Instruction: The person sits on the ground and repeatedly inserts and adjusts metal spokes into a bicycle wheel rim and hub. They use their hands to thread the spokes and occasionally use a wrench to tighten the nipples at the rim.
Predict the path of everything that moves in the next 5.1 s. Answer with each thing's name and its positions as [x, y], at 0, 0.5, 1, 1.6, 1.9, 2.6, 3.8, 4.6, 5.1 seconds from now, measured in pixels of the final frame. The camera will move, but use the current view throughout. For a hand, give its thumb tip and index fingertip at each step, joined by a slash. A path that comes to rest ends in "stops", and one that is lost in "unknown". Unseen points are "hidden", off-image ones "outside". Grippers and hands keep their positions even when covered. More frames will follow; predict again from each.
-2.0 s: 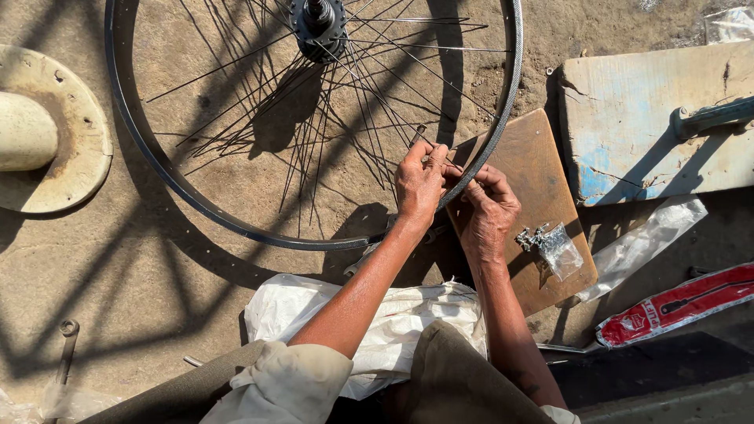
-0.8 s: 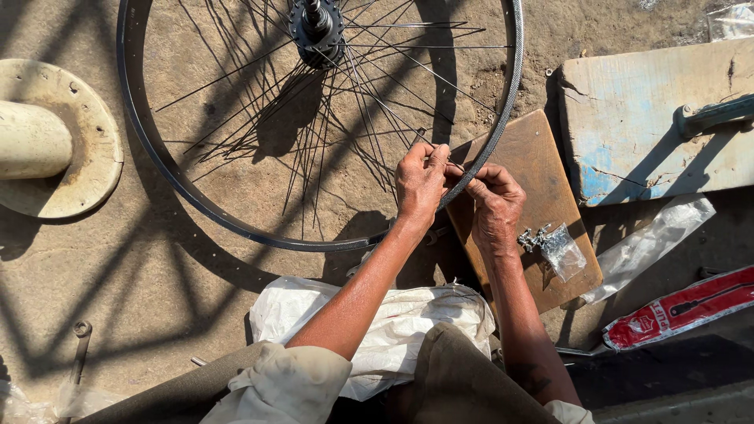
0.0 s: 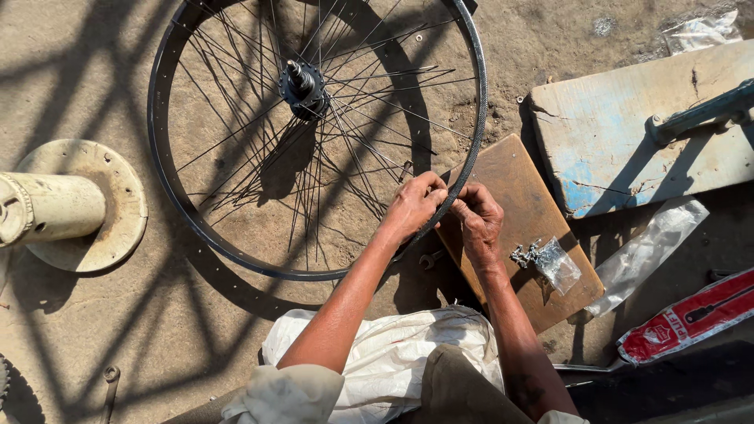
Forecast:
black spoked bicycle wheel: [315, 108] [316, 128] [320, 127] [320, 127] [317, 126] [312, 114] [307, 117] stops
left hand: [445, 190]/[442, 188] [432, 185]/[424, 193] [431, 179]/[427, 186] [430, 176]/[423, 189] [429, 180]/[426, 181] [433, 179]/[426, 184] [61, 265]/[59, 264] outside outside
right hand: [452, 200]/[456, 196] [434, 199]/[435, 195] [433, 196]/[433, 189] [431, 196]/[436, 187] [431, 196]/[437, 190] [436, 200]/[440, 188] [487, 206]/[485, 203] [455, 265]/[454, 264] [458, 289]/[457, 289]

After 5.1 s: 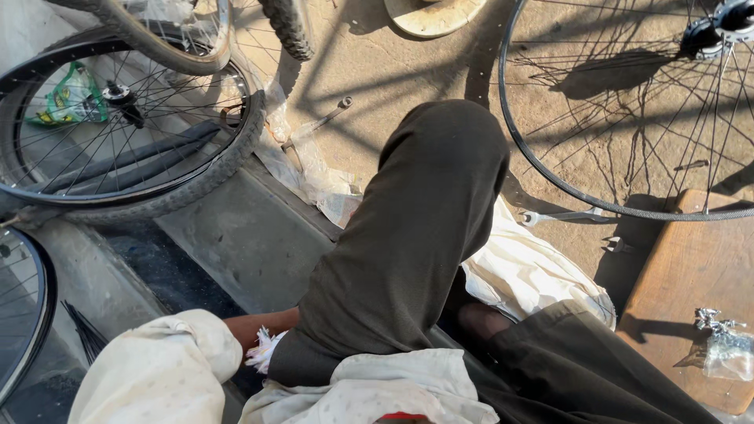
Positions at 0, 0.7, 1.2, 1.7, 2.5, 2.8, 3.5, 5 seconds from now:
black spoked bicycle wheel: [695, 53] [695, 53] [695, 53] [695, 53] [695, 53] [695, 53] [695, 53] [700, 39]
left hand: [336, 271]/[334, 275] [247, 268]/[245, 273] unknown
right hand: [545, 306]/[543, 306] [521, 340]/[519, 341] [586, 334]/[582, 335] outside outside [729, 276]/[740, 265] [668, 264]/[666, 259] [708, 260]/[714, 259]

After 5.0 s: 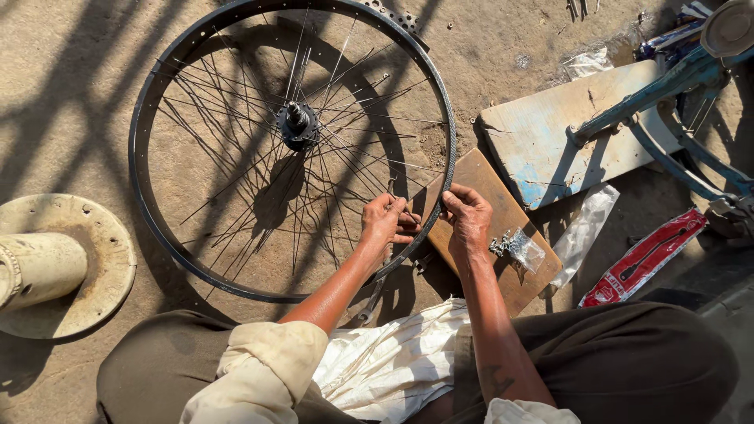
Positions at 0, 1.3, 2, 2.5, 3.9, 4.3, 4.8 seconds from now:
left hand: [403, 199]/[405, 209] [411, 184]/[416, 193] [427, 181]/[431, 191] [427, 183]/[433, 192] [425, 183]/[429, 194] [425, 186]/[430, 195] [427, 189]/[431, 198]
right hand: [447, 193]/[447, 189] [502, 236]/[504, 228] [499, 242]/[506, 244] [486, 216]/[486, 208] [450, 213]/[452, 206] stops

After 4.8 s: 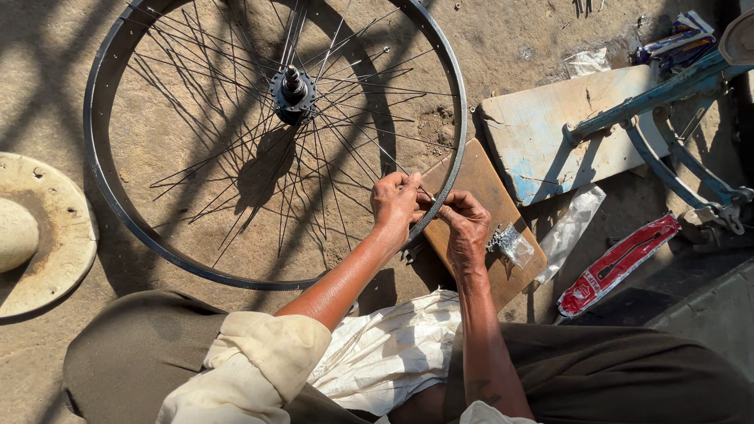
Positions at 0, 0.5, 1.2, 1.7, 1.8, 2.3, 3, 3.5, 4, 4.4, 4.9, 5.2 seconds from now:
left hand: [417, 177]/[420, 187] [417, 179]/[407, 180] [426, 189]/[418, 197] [426, 190]/[419, 195] [424, 191]/[421, 192] [425, 189]/[416, 196] [423, 191]/[419, 192] [422, 187]/[417, 192] [428, 186]/[417, 196] [426, 185]/[419, 191] [409, 180]/[411, 179] [410, 182]/[408, 190]

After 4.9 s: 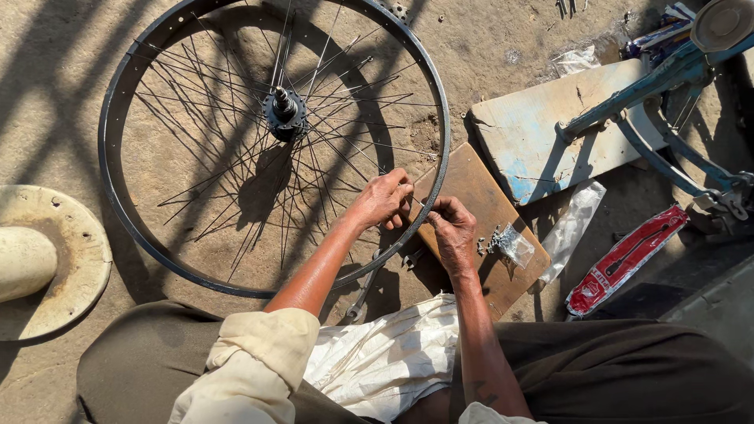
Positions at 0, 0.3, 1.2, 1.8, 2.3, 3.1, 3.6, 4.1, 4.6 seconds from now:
black spoked bicycle wheel: [275, 134] [279, 135] [301, 137] [306, 133] [305, 133] [307, 129] [305, 127] [289, 132] [299, 128]
left hand: [409, 188]/[411, 188] [410, 190]/[410, 198] [434, 193]/[426, 197] [437, 191]/[434, 191] [431, 194]/[429, 191] [314, 80]/[297, 68] [313, 88]/[309, 84] [310, 94]/[305, 92] [304, 97]/[300, 94]
right hand: [428, 211]/[429, 206] [430, 212]/[432, 210] [440, 205]/[443, 201] [441, 202]/[444, 194] [456, 192]/[449, 187] [443, 174]/[454, 165] [393, 206]/[406, 181] [318, 293]/[312, 271] [338, 283]/[339, 267]

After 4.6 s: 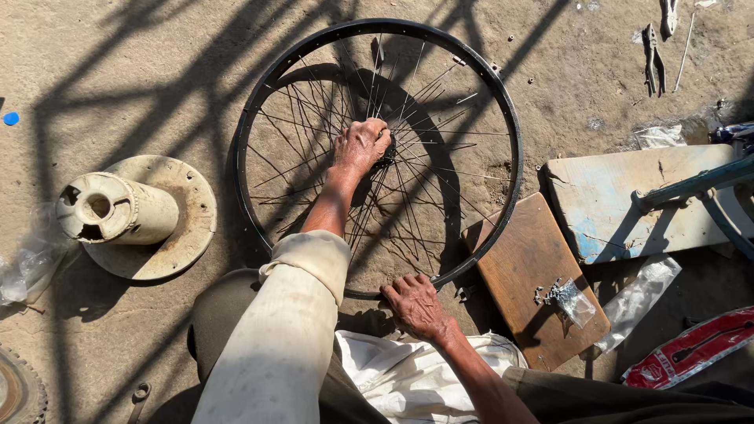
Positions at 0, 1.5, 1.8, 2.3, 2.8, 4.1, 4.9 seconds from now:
black spoked bicycle wheel: [377, 157] [370, 157] [373, 153] [376, 151] [378, 153] [374, 155] [360, 153]
left hand: [387, 131]/[384, 128] [437, 180]/[436, 187] [376, 172]/[369, 171] [386, 181]/[378, 176] [404, 190]/[403, 198] [383, 193]/[381, 198] [419, 238]/[422, 227]
right hand: [381, 306]/[385, 291] [392, 314]/[395, 304] [394, 306]/[396, 291] [407, 281]/[407, 268] [421, 214]/[416, 207] [458, 229]/[456, 227] [455, 265]/[442, 255]

